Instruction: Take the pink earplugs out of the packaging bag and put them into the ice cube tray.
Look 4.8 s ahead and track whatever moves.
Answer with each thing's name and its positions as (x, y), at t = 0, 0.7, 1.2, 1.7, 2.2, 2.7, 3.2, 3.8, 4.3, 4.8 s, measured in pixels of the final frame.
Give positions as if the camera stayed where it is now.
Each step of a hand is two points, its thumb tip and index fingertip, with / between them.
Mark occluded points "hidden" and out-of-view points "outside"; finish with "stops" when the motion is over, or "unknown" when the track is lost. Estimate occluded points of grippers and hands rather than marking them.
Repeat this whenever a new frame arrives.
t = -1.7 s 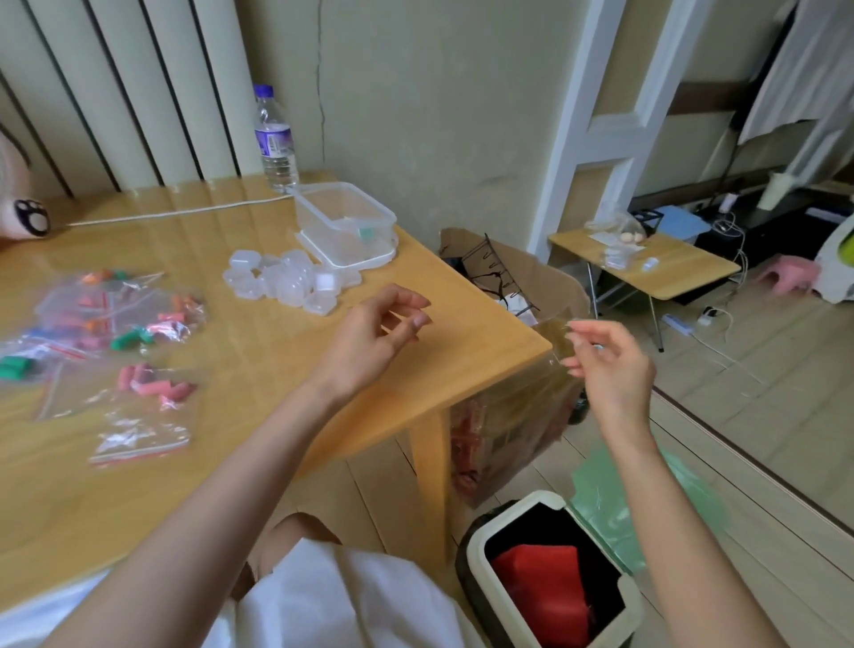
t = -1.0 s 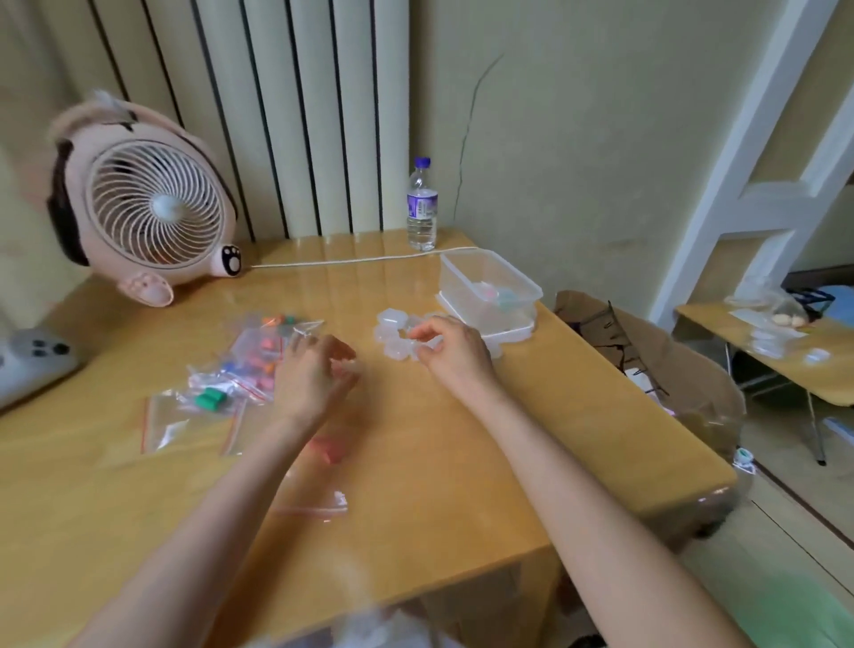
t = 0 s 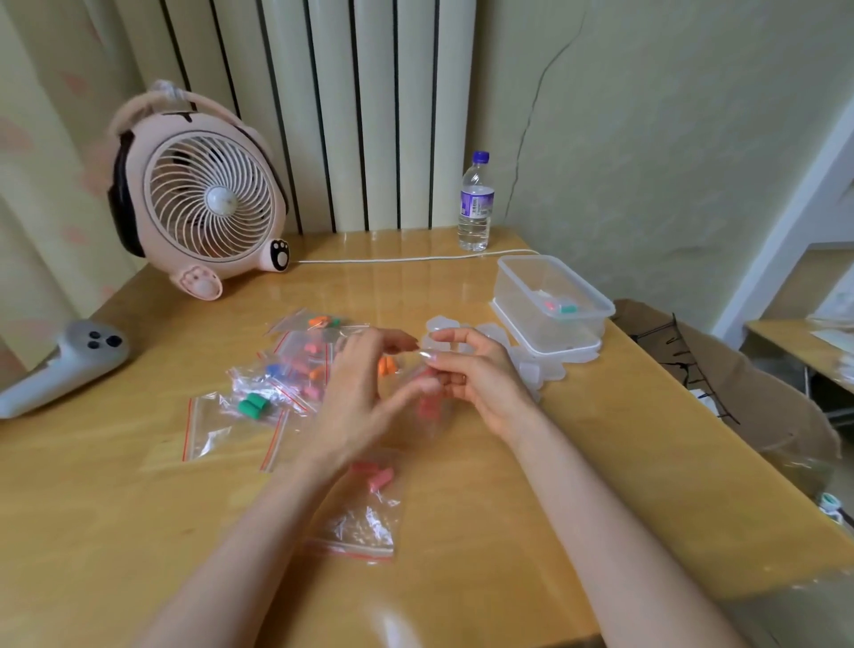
clear zip bag for pink earplugs: (420, 394) (394, 402) (401, 414) (392, 409) (395, 424) (404, 382) (406, 378) (415, 370) (329, 351) (296, 362)
pink foam earplug: (431, 408) (389, 425) (395, 436) (380, 428) (392, 444) (422, 397) (411, 372) (423, 423) stops
pink foam earplug: (426, 412) (382, 430) (387, 433) (366, 434) (377, 450) (414, 401) (400, 379) (391, 405) stops
left hand: (435, 379)/(414, 347) (406, 370)/(380, 378) (418, 378)/(402, 369) (403, 368)/(389, 372) (406, 369)/(394, 373) (364, 355)/(361, 369) (374, 381)/(369, 404) (379, 349)/(377, 372) (341, 354)/(316, 348) (387, 374)/(390, 364)
right hand: (425, 359)/(430, 342) (412, 375)/(406, 347) (411, 384)/(413, 372) (415, 371)/(423, 380) (416, 383)/(417, 388) (429, 381)/(431, 353) (444, 380)/(434, 362) (446, 346)/(446, 345) (470, 364)/(465, 344) (473, 362)/(476, 331)

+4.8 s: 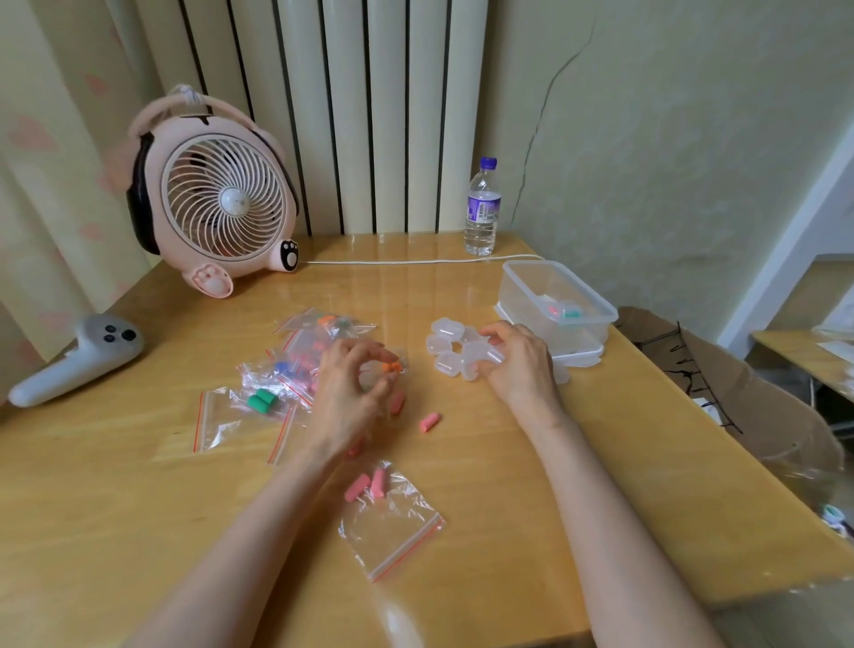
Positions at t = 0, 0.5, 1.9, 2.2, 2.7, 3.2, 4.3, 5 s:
pink foam earplug: (430, 422) (430, 422) (426, 422) (411, 396) (415, 382) (416, 377) (418, 360) (404, 365)
small clear plastic case: (488, 351) (450, 349) (374, 366) (379, 361) (387, 366) (388, 375) (385, 362) (390, 364)
left hand: (393, 373)/(396, 363) (430, 387)/(421, 360) (405, 383)/(376, 350) (405, 375)/(386, 335) (408, 378)/(380, 352) (399, 390)/(386, 362) (402, 366)/(382, 344) (407, 377)/(388, 347)
right hand: (477, 363)/(481, 333) (449, 346)/(454, 333) (424, 432)/(420, 420) (403, 398)/(401, 383) (407, 388)/(398, 380) (411, 380)/(396, 367) (414, 366)/(418, 360) (403, 372)/(402, 366)

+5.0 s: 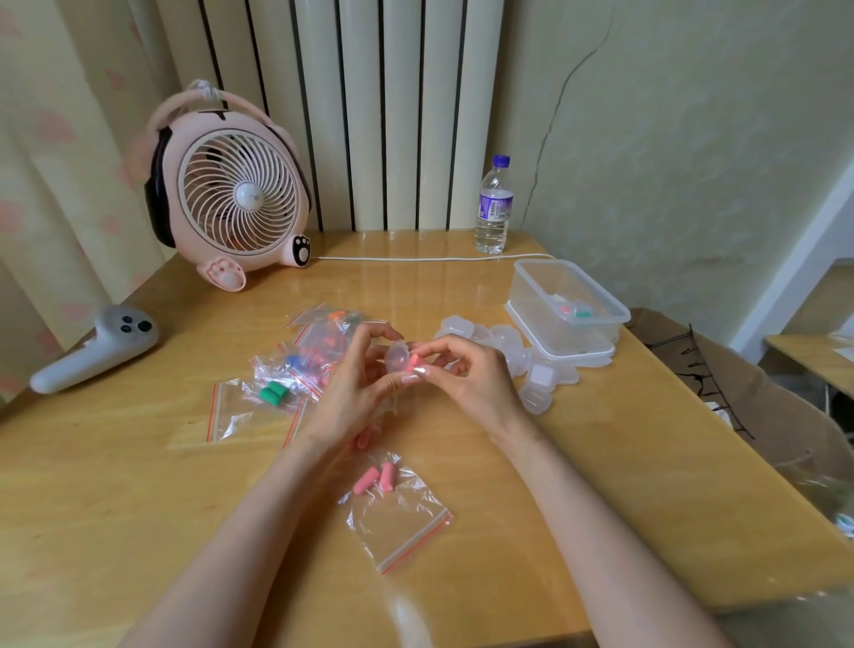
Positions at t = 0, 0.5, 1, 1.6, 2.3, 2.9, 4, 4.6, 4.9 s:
pink foam earplug: (415, 361) (420, 373) (414, 375) (419, 372) (412, 378) (420, 361) (415, 379) (419, 370) (435, 368)
pink foam earplug: hidden hidden hidden hidden hidden hidden (415, 384) (420, 381) (435, 380)
small clear plastic case: (400, 359) (412, 368) (405, 364) (414, 370) (412, 372) (420, 364) (412, 372) (421, 374) (435, 372)
left hand: (418, 373)/(399, 343) (432, 379)/(408, 349) (420, 370)/(396, 338) (429, 385)/(412, 354) (427, 390)/(415, 351) (413, 365)/(408, 338) (431, 398)/(414, 359) (426, 389)/(425, 354) (416, 363)/(405, 336)
right hand: (414, 368)/(413, 362) (423, 367)/(413, 349) (416, 381)/(424, 377) (419, 369)/(433, 369) (429, 370)/(422, 367) (422, 367)/(426, 343) (421, 383)/(428, 384) (423, 362)/(432, 356) (434, 367)/(443, 347)

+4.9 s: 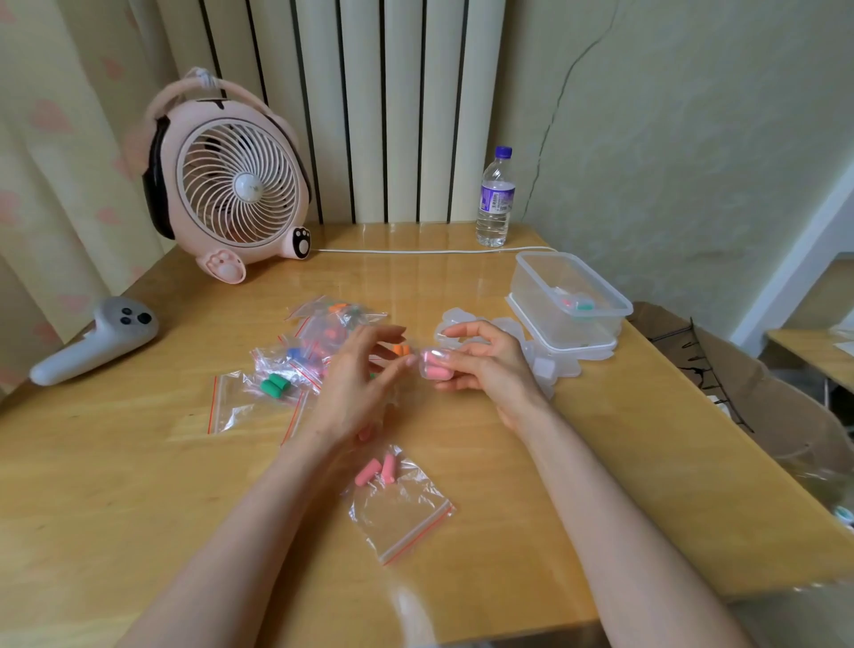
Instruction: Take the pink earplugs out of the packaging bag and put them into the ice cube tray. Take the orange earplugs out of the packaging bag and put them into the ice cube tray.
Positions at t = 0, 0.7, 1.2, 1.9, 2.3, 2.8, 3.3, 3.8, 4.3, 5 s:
clear zip bag for pink earplugs: (334, 338) (351, 338) (452, 353) outside outside outside outside hidden hidden hidden
pink foam earplug: (436, 361) (577, 283) (567, 324) stops
pink foam earplug: (436, 373) (574, 290) (567, 329) stops
small clear plastic case: (436, 365) (577, 286) (567, 326) stops
clear zip bag for orange earplugs: hidden (390, 354) (390, 354) (390, 354) (390, 354) (390, 354) (390, 354) (390, 354) (390, 354) (417, 371)
orange foam earplug: (396, 349) (396, 349) (396, 349) (396, 349) (396, 349) (396, 349) (396, 349) (396, 349) (396, 349) (424, 390)
orange foam earplug: (404, 349) (404, 349) (404, 349) (404, 349) (404, 349) (404, 349) (404, 349) (404, 349) (404, 349) (430, 397)
left hand: (417, 356)/(407, 328) (361, 371)/(377, 369) (437, 339)/(437, 346) (630, 443)/(635, 447) (705, 504)/(714, 510) (725, 508)/(744, 521) (685, 473)/(685, 458) (470, 388)/(467, 372) (370, 351)/(363, 350) (405, 346)/(399, 323)
right hand: (436, 360)/(445, 339) (577, 291)/(590, 279) (447, 358)/(448, 334) (805, 538)/(804, 536) outside outside outside (522, 362)/(513, 359) (434, 358)/(426, 347) (418, 350)/(420, 343)

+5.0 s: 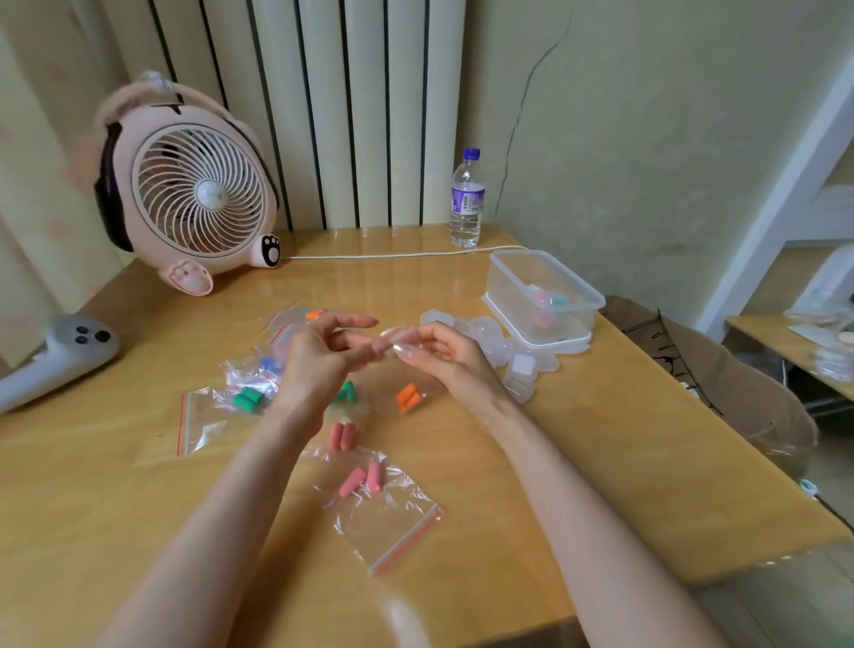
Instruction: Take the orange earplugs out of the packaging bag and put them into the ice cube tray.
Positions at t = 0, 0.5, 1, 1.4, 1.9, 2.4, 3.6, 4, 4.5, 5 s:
clear zip bag for orange earplugs: (398, 374) (395, 387) (379, 400) (396, 405) (401, 403) (395, 374) (414, 364) (414, 363) (406, 358) (339, 353)
orange foam earplug: (406, 394) (394, 409) (374, 422) (391, 427) (395, 434) (404, 394) (416, 381) (419, 386) (395, 407) (395, 407)
orange foam earplug: (412, 401) (395, 420) (377, 433) (394, 439) (395, 446) (411, 399) (426, 385) (431, 384) (415, 392) (415, 405)
left hand: (384, 350)/(376, 327) (409, 353)/(401, 355) (407, 362)/(379, 360) (407, 378)/(398, 367) (409, 357)/(399, 359) (361, 331)/(364, 343) (363, 365)/(367, 368) (407, 384)/(401, 351) (398, 374)/(397, 356) (351, 341)/(323, 327)
right hand: (397, 353)/(399, 346) (413, 350)/(408, 337) (400, 377)/(403, 361) (414, 366)/(430, 366) (410, 352)/(426, 358) (397, 357)/(405, 340) (446, 337)/(447, 336) (440, 334)/(441, 336) (442, 328)/(439, 330) (462, 351)/(449, 331)

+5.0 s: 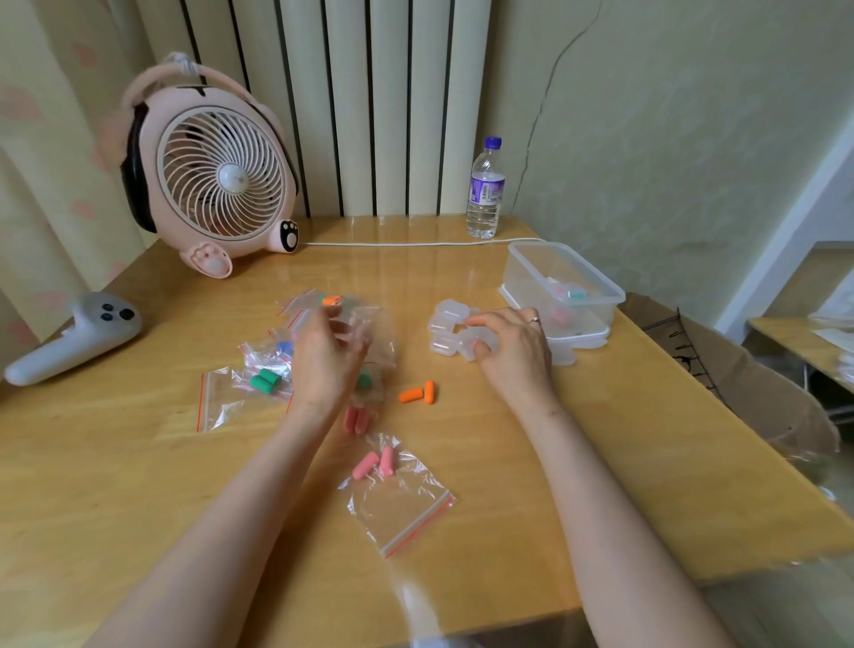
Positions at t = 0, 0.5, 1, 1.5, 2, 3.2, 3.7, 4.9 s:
clear zip bag for orange earplugs: (358, 337) (323, 330) stops
orange foam earplug: (411, 394) (411, 394) (411, 394) (411, 394) (411, 394) (411, 394) (408, 376) (413, 350)
orange foam earplug: (430, 391) (430, 391) (430, 391) (430, 391) (430, 391) (422, 373) hidden (415, 358)
small clear plastic case: (478, 343) (446, 331) (421, 340) (425, 339) (418, 351) (385, 340) (380, 339) (410, 349)
left hand: (367, 327)/(340, 313) (412, 350)/(410, 319) (436, 356)/(429, 319) (439, 355)/(421, 321) (442, 381)/(419, 330) (413, 354)/(370, 319) (395, 349)/(368, 317) (418, 374)/(397, 336)
right hand: (477, 341)/(465, 321) (439, 335)/(443, 315) (422, 338)/(418, 309) (427, 346)/(420, 309) (421, 346)/(426, 327) (422, 380)/(431, 373) (416, 380)/(414, 371) (431, 348)/(419, 339)

